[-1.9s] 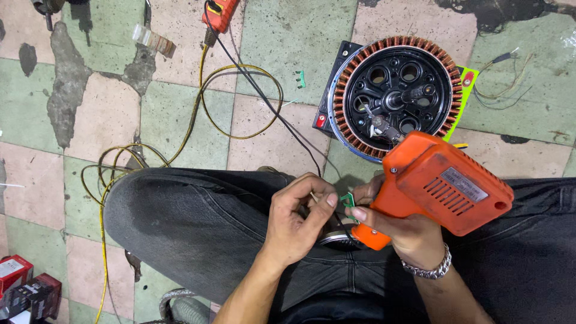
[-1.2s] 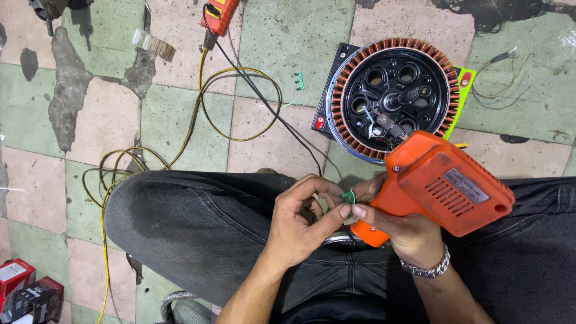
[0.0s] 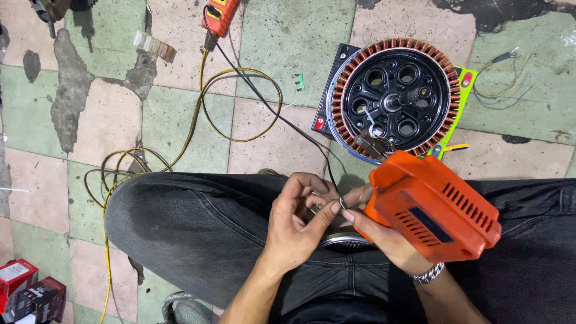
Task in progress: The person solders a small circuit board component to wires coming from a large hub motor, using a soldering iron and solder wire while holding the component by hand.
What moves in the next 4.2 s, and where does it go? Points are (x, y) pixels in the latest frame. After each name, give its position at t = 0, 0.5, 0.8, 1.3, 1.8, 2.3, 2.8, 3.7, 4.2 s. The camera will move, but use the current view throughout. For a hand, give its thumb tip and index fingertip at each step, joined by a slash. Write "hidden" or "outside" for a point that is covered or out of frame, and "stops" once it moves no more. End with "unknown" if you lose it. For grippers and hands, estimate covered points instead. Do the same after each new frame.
orange soldering gun: (427, 205) (454, 245) (462, 262) (465, 260) (459, 263) (459, 263) (458, 269) (454, 272) (450, 273)
small green circuit board: (343, 203) (320, 201) (311, 205) (315, 208) (317, 210) (316, 211) (315, 214) (314, 217) (311, 218)
short piece of solder wire: (313, 211) (271, 197) (242, 188) (245, 190) (246, 193) (246, 194) (247, 195) hidden hidden
left hand: (337, 206)/(326, 190) (309, 200)/(282, 193) (294, 200)/(261, 198) (300, 206)/(265, 199) (303, 208)/(267, 202) (303, 208)/(269, 203) (302, 211)/(268, 206) stops
right hand: (348, 215)/(353, 202) (373, 239)/(383, 216) (392, 246)/(401, 226) (406, 246)/(410, 228) (418, 247)/(419, 232) (426, 246)/(424, 233) (435, 251)/(428, 240) (440, 255)/(425, 248) (446, 253)/(427, 247)

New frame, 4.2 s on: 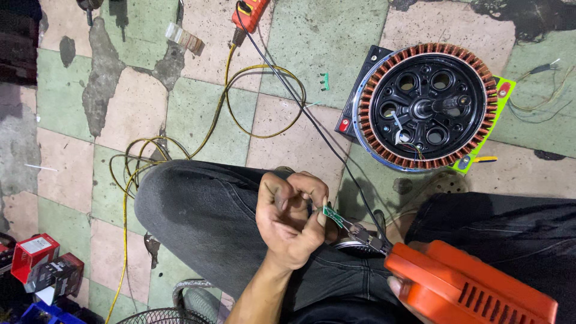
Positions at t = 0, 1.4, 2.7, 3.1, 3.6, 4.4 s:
orange soldering gun: (464, 284) (487, 244) (467, 211) (458, 217) (475, 238) (458, 282)
small green circuit board: (333, 217) (366, 217) (373, 220) (369, 223) (350, 218) (328, 220)
left hand: (321, 213)/(289, 201) (346, 211)/(319, 198) (361, 212)/(348, 191) (361, 225)/(353, 196) (343, 214)/(316, 193) (318, 211)/(285, 193)
right hand: (461, 265)/(441, 256) (381, 240)/(432, 195) (379, 226)/(392, 223) (372, 236)/(389, 239) (404, 234)/(418, 220) (394, 261)/(407, 249)

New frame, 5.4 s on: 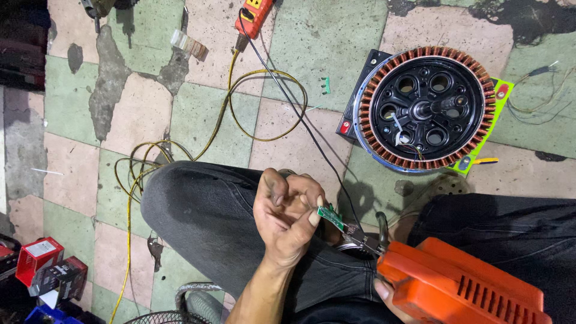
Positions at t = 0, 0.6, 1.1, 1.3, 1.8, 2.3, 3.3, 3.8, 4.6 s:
orange soldering gun: (456, 282) (458, 283) (468, 281) (457, 258) (476, 239) (464, 244) (441, 269) (457, 273) (440, 278)
small green circuit board: (330, 217) (332, 212) (331, 220) (356, 225) (373, 214) (367, 218) (362, 217) (367, 218) (359, 215)
left hand: (316, 211)/(283, 194) (317, 214)/(280, 207) (313, 217)/(281, 205) (347, 222)/(312, 207) (364, 217)/(347, 191) (354, 222)/(345, 196) (357, 220)/(335, 206) (370, 229)/(355, 230) (351, 218)/(347, 223)
right hand: (393, 262)/(412, 245) (391, 263)/(413, 243) (380, 275)/(402, 242) (361, 258)/(378, 224) (378, 236)/(413, 200) (373, 243)/(388, 216) (381, 244)/(377, 227) (375, 229)/(381, 223) (368, 230)/(375, 216)

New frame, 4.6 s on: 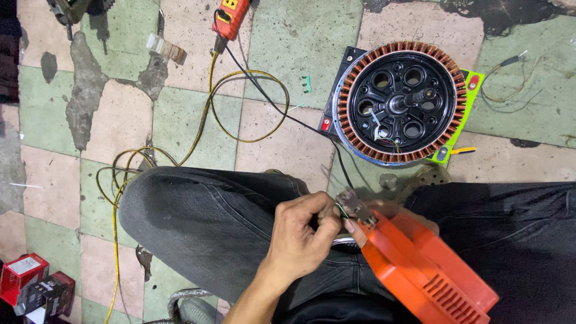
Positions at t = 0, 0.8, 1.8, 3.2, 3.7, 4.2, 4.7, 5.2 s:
orange soldering gun: (423, 268) (441, 271) (443, 270) (446, 274) (435, 282) (433, 284) (438, 231) (446, 214)
small green circuit board: (342, 212) (299, 227) (310, 226) (311, 225) (307, 227) (307, 228) (350, 216) (356, 212)
left hand: (333, 215)/(329, 221) (284, 221)/(295, 215) (295, 225)/(301, 216) (300, 222)/(305, 215) (295, 227)/(297, 217) (295, 228)/(295, 218) (341, 220)/(340, 223) (346, 217)/(344, 214)
right hand: (352, 225)/(358, 211) (388, 250)/(392, 236) (391, 254)/(397, 236) (388, 260)/(399, 236) (380, 267)/(391, 241) (379, 273)/(389, 243) (355, 239)/(361, 213) (362, 225)/(368, 227)

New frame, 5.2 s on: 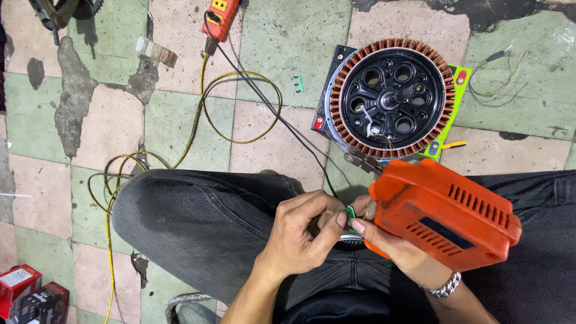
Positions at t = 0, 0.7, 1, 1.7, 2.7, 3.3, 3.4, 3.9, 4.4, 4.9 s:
orange soldering gun: (439, 212) (443, 204) (448, 205) (448, 206) (447, 218) (463, 247) (462, 253) (464, 242) (444, 242) (451, 272)
small green circuit board: (351, 212) (350, 214) (351, 212) (351, 213) (355, 229) (303, 199) (298, 199) (324, 209) (327, 213) (291, 209)
left hand: (341, 218)/(340, 215) (339, 215)/(337, 214) (332, 198)/(325, 212) (330, 203)/(338, 211) (343, 226)/(349, 250) (318, 214)/(326, 217) (314, 211)/(322, 215) (335, 219)/(315, 230) (338, 228)/(331, 232) (299, 228)/(301, 223)
right hand: (358, 226)/(364, 227) (361, 226)/(371, 222) (365, 224)/(377, 201) (363, 226)/(372, 220) (366, 243)/(372, 213) (384, 264)/(379, 236) (391, 274)/(388, 247) (371, 253)/(379, 224) (362, 250)/(374, 220) (387, 264)/(393, 239)

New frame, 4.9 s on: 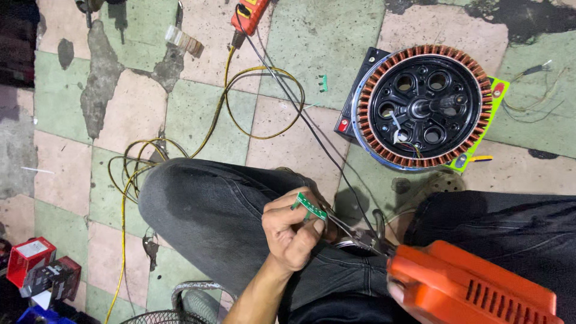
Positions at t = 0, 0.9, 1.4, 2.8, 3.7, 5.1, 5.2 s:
orange soldering gun: (466, 283) (464, 281) (461, 283) (475, 232) (502, 255) (462, 270) (461, 271)
small green circuit board: (311, 207) (312, 210) (312, 210) (378, 217) (381, 211) (375, 214) (374, 214)
left hand: (318, 227)/(321, 221) (322, 228)/(320, 223) (318, 230)/(314, 227) (365, 228)/(354, 224) (362, 225)/(361, 214) (368, 223)/(360, 228) (368, 224)/(359, 230)
right hand: (399, 269)/(407, 245) (405, 271)/(411, 247) (407, 273)/(411, 249) (380, 233)/(391, 207) (398, 230)/(423, 211) (381, 226)/(378, 219) (382, 227)/(384, 221)

